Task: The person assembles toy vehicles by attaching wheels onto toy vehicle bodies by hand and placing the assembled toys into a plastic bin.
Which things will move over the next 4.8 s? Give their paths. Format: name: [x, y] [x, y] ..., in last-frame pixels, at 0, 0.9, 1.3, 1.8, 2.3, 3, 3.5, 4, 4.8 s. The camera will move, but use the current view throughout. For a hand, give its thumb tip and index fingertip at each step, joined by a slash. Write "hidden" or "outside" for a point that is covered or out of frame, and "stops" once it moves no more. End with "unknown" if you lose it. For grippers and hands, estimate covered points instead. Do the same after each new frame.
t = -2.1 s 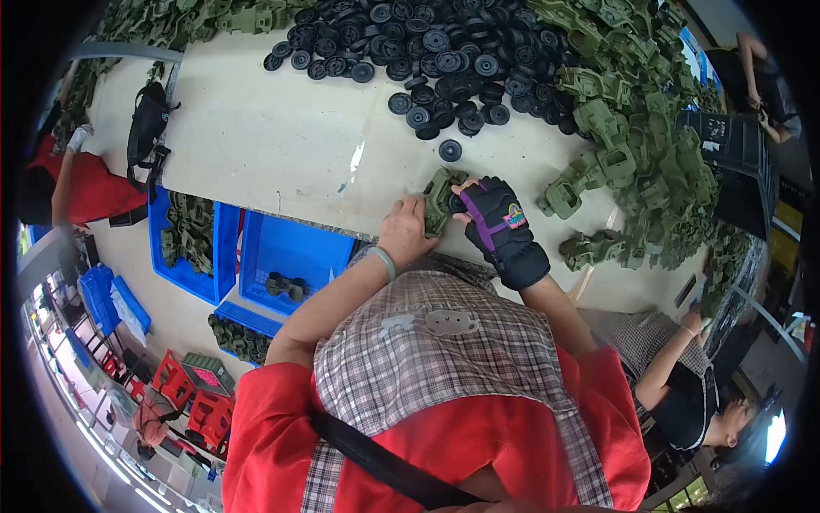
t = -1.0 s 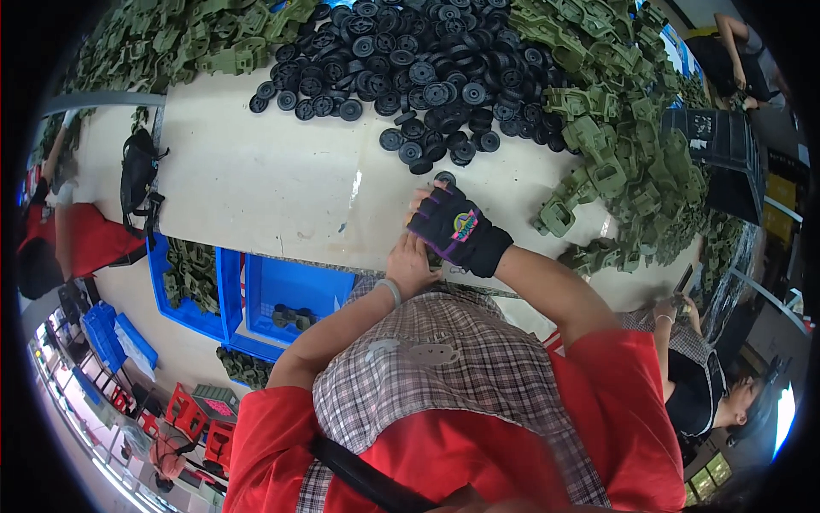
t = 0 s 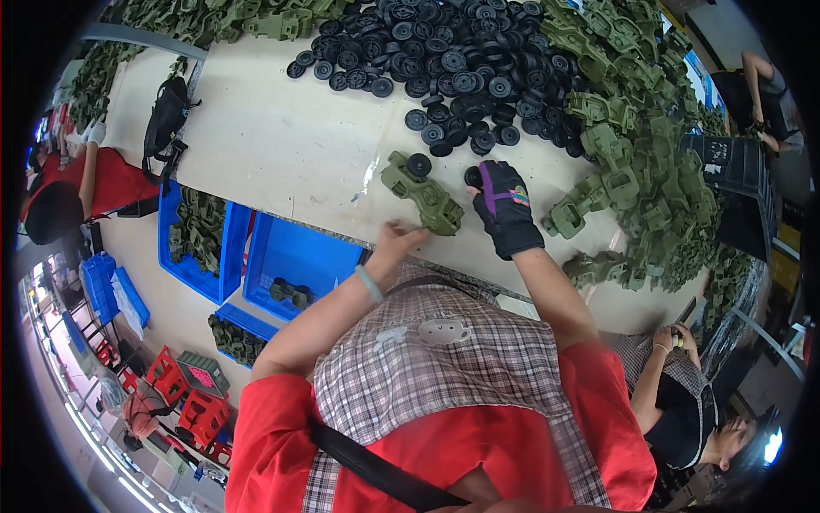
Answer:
green toy vehicle body: [422, 195] [418, 212] [420, 213] [424, 225] [423, 223] [420, 226] [421, 224] [389, 223] [429, 207]
black toy wheel: [474, 177] [474, 213] [463, 211] [448, 213] [452, 213] hidden hidden hidden hidden
black toy wheel: [441, 147] [441, 147] [441, 147] [441, 147] [441, 147] [435, 181] [435, 179] [434, 181] [474, 179]
left hand: [426, 229]/[414, 224] [405, 227]/[415, 205] [405, 217]/[413, 200] [413, 221]/[419, 212] [416, 236]/[417, 198] [413, 230]/[418, 213] [412, 225]/[415, 210] [378, 231]/[377, 227] [428, 237]/[415, 204]
right hand: [472, 190]/[479, 168] [476, 228]/[476, 200] [468, 228]/[464, 199] [459, 225]/[455, 210] [461, 230]/[455, 207] [441, 204]/[439, 190] [444, 194]/[436, 182] [437, 193]/[435, 179] [477, 193]/[475, 168]

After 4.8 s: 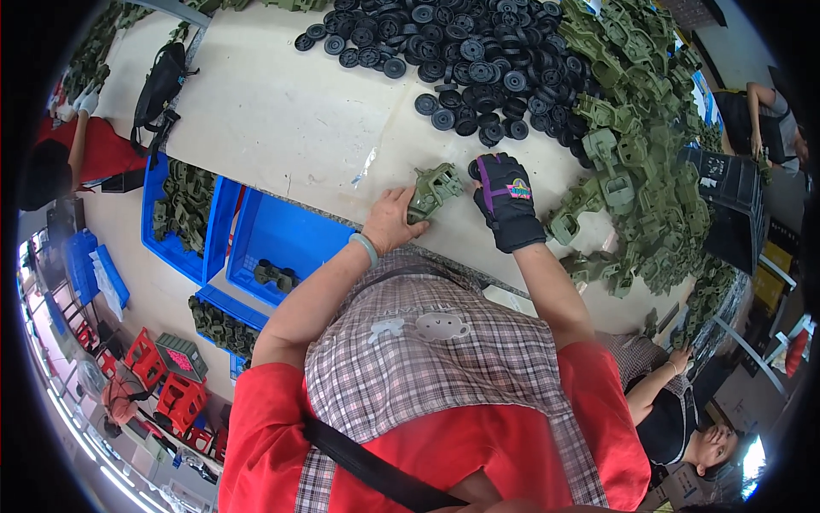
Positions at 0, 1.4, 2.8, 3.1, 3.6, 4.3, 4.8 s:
green toy vehicle body: [429, 194] [425, 197] [422, 194] [428, 191] [443, 207] stops
black toy wheel: [477, 169] hidden [407, 157] [409, 152] hidden hidden hidden
black toy wheel: hidden hidden [472, 180] [470, 182] [467, 203] [457, 206] hidden
left hand: [426, 225]/[414, 190] [440, 236]/[419, 209] [439, 201]/[431, 194] [413, 218]/[392, 199] [410, 205]/[430, 181] [415, 208]/[431, 184] [413, 198]/[431, 179]
right hand: [479, 184]/[480, 158] [426, 166]/[432, 157] [481, 197]/[479, 181] [474, 197]/[476, 184] [469, 218]/[470, 193] [463, 227]/[458, 202] [451, 186]/[450, 168]

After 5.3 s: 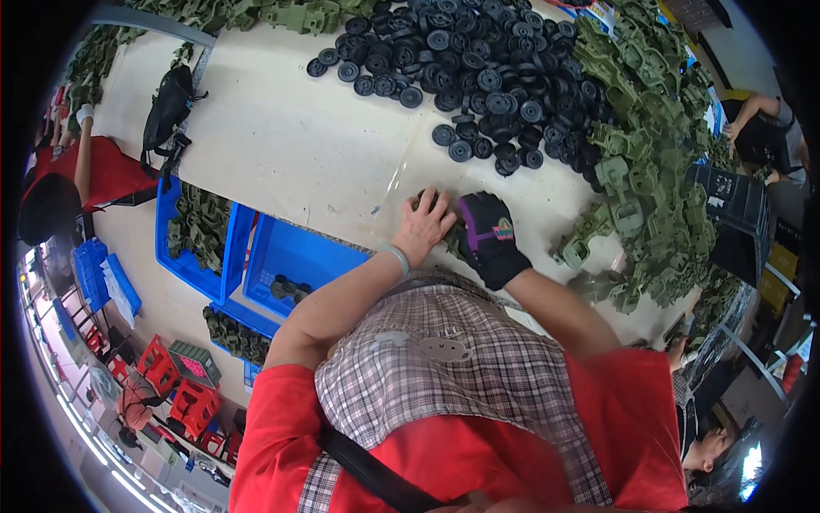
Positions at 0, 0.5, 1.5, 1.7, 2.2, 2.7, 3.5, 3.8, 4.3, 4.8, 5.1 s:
green toy vehicle body: [448, 231] [394, 221] [289, 290] [315, 283] [281, 278] stops
green toy vehicle body: [580, 240] [580, 240] [580, 240] [580, 240] [580, 240] [580, 240] [580, 240] [580, 240] [519, 238] [488, 231] [485, 229]
left hand: [436, 226]/[448, 213] [394, 240]/[385, 216] [298, 287]/[304, 292] [319, 281]/[330, 286] [310, 291]/[305, 304] [294, 290]/[298, 290] [415, 152]/[424, 138] [480, 204]/[492, 196] [502, 233]/[495, 218] [466, 248]/[469, 199] [459, 260]/[466, 213]
right hand: [460, 220]/[465, 203] [510, 180]/[506, 166] [483, 215]/[483, 210] [494, 214]/[493, 211] [514, 224]/[513, 221] [504, 223]/[503, 221] [486, 270]/[485, 256] [567, 268]/[584, 241] [488, 275]/[511, 247] [526, 169]/[535, 158] [530, 180]/[542, 164]

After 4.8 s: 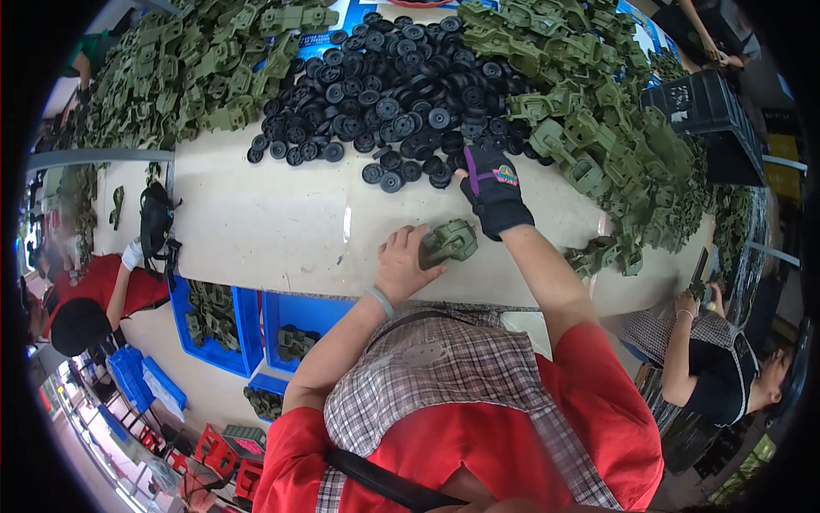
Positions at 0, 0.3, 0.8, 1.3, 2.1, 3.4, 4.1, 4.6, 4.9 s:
green toy vehicle body: [442, 245] [444, 243] [425, 235] [425, 239] [429, 241] [425, 255] [389, 241] [392, 247] [404, 254]
black toy wheel: [457, 162] [473, 168] [468, 233] [445, 226] hidden hidden [391, 211] [380, 205] [370, 223]
black toy wheel: hidden hidden hidden hidden hidden hidden hidden [479, 185] [494, 222]
left hand: [436, 267]/[420, 221] [435, 280]/[427, 234] [418, 262]/[407, 228] [431, 263]/[412, 223] [439, 268]/[416, 231] [438, 271]/[414, 238] [386, 251]/[361, 213] [390, 244]/[395, 229] [387, 258]/[391, 244]
right hand: [463, 172]/[467, 158] [472, 181]/[478, 161] [470, 248]/[472, 226] [450, 238]/[449, 216] [444, 223]/[445, 200] [410, 233]/[407, 215] [437, 179]/[436, 163] [480, 183]/[488, 171] [500, 223]/[507, 213]

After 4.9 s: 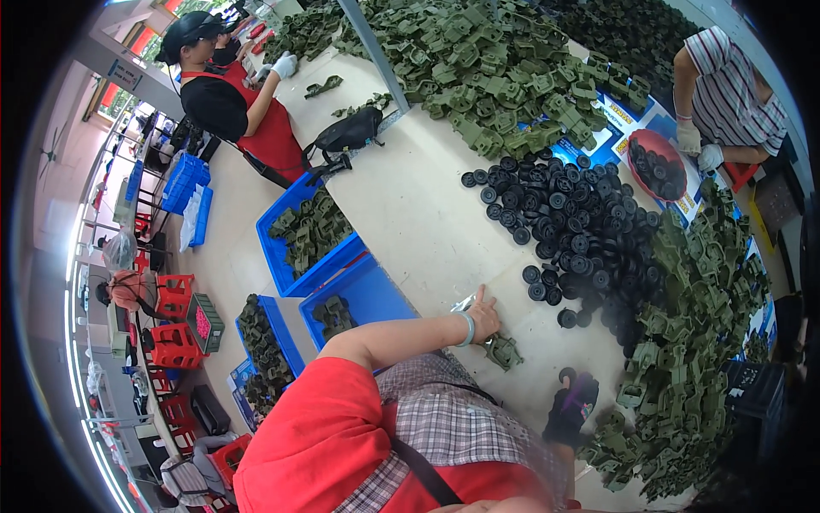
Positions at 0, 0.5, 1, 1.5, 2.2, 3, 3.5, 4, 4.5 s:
black toy wheel: [493, 300] [463, 306] [474, 313] [472, 313] [470, 324] hidden hidden hidden hidden
black toy wheel: [566, 376] [558, 363] [512, 350] [511, 348] hidden hidden hidden hidden hidden
black toy wheel: [566, 318] [566, 318] [566, 318] [566, 318] [566, 318] [566, 316] [523, 332] [508, 323] hidden
left hand: [479, 333]/[489, 327] [474, 345]/[487, 326] [479, 353]/[493, 333] [479, 351]/[492, 333] [481, 354]/[491, 338] [494, 354]/[489, 341] [486, 334]/[483, 334] [489, 362]/[483, 333] [488, 364]/[487, 335]
right hand: [571, 380]/[580, 377] [552, 372]/[564, 360] [514, 363]/[518, 346] [513, 354]/[519, 336] [502, 335]/[511, 327] [563, 327]/[575, 314] [521, 345]/[532, 322] [510, 336]/[516, 312] [485, 310]/[484, 298]

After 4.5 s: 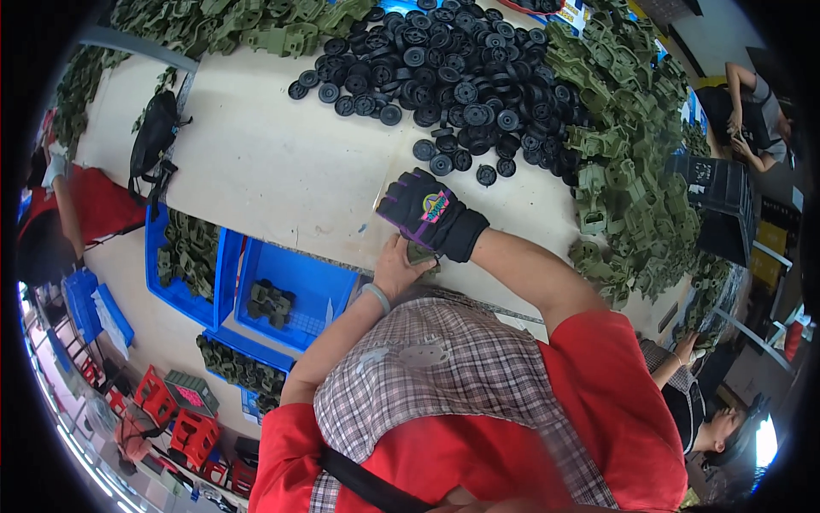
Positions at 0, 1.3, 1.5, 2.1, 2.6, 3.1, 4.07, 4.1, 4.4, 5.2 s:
green toy vehicle body: [420, 248] [441, 239] [439, 243] [443, 250] [447, 252] [446, 248] [301, 280] [301, 283] [300, 284] [280, 304]
black toy wheel: [486, 174] [495, 210] [496, 218] [470, 243] hidden hidden [285, 253] [286, 257] hidden hidden
left hand: [433, 262]/[414, 234] [431, 247]/[437, 207] [423, 264]/[426, 228] [428, 262]/[428, 238] [429, 260]/[430, 240] [434, 261]/[434, 236] [298, 283]/[306, 275] [298, 284]/[305, 278] [299, 282]/[301, 289] [305, 284]/[294, 280]
right hand: [398, 219]/[389, 207] [499, 206]/[500, 199] [495, 225]/[498, 210] [477, 255]/[469, 236] [454, 231]/[450, 204] [455, 224]/[454, 206] [475, 223]/[473, 215] [477, 222]/[475, 215] [479, 226]/[478, 219] [472, 235]/[470, 229]

